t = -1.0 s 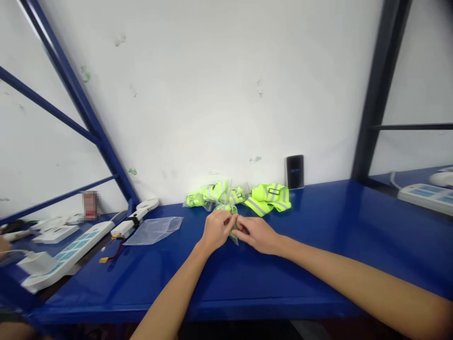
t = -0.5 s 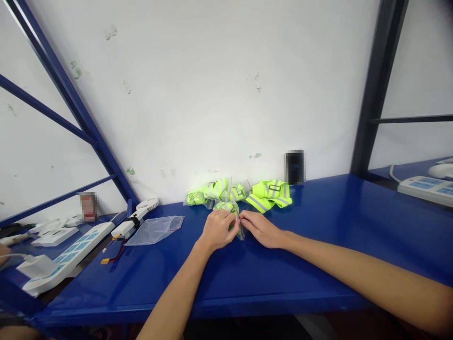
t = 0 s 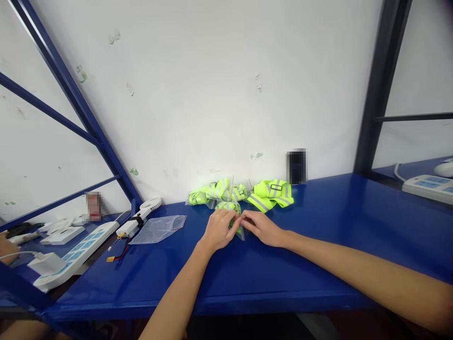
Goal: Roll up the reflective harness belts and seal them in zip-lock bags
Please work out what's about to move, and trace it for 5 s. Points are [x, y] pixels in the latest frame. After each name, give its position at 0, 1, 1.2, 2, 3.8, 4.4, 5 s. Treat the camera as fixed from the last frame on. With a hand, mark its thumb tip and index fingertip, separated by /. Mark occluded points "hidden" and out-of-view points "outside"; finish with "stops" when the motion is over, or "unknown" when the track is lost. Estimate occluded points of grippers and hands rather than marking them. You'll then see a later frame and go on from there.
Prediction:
clear zip-lock bag: [231, 215] [232, 216] [236, 214] [232, 217] [155, 214] [161, 208] [168, 209]
neon yellow reflective harness belt: [227, 210] [229, 212] [236, 216] [233, 218] [262, 187] stops
zip-lock bag with rolled reflective belt inside: [220, 190] [220, 190] [220, 190] [220, 190] [220, 190] [220, 190] [211, 202]
left hand: [239, 219]/[236, 223] [238, 219]/[237, 223] [233, 214]/[232, 221] [221, 208]/[223, 207] [142, 207]/[136, 205] [171, 206]/[173, 202] [171, 212]/[169, 201]
right hand: [240, 221]/[243, 227] [244, 220]/[248, 224] [248, 212]/[254, 215] [246, 224]/[241, 209] [269, 193]/[269, 183] [238, 205]/[237, 203] [227, 211]/[230, 212]

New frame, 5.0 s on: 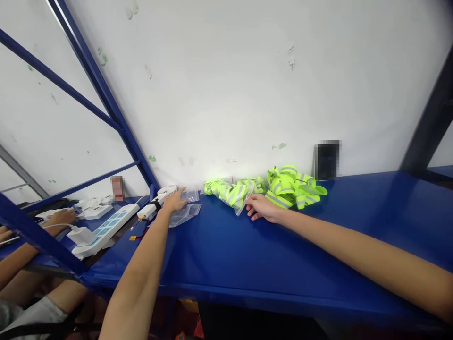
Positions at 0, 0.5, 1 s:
clear zip-lock bag: [184, 197] [181, 195] [183, 185]
zip-lock bag with rolled reflective belt inside: [233, 195] [241, 203] [242, 202]
left hand: [187, 200]/[185, 189] [178, 195]/[179, 188] [177, 186]/[177, 186]
right hand: [245, 204]/[248, 205] [250, 209]/[255, 212] [250, 209]/[255, 214]

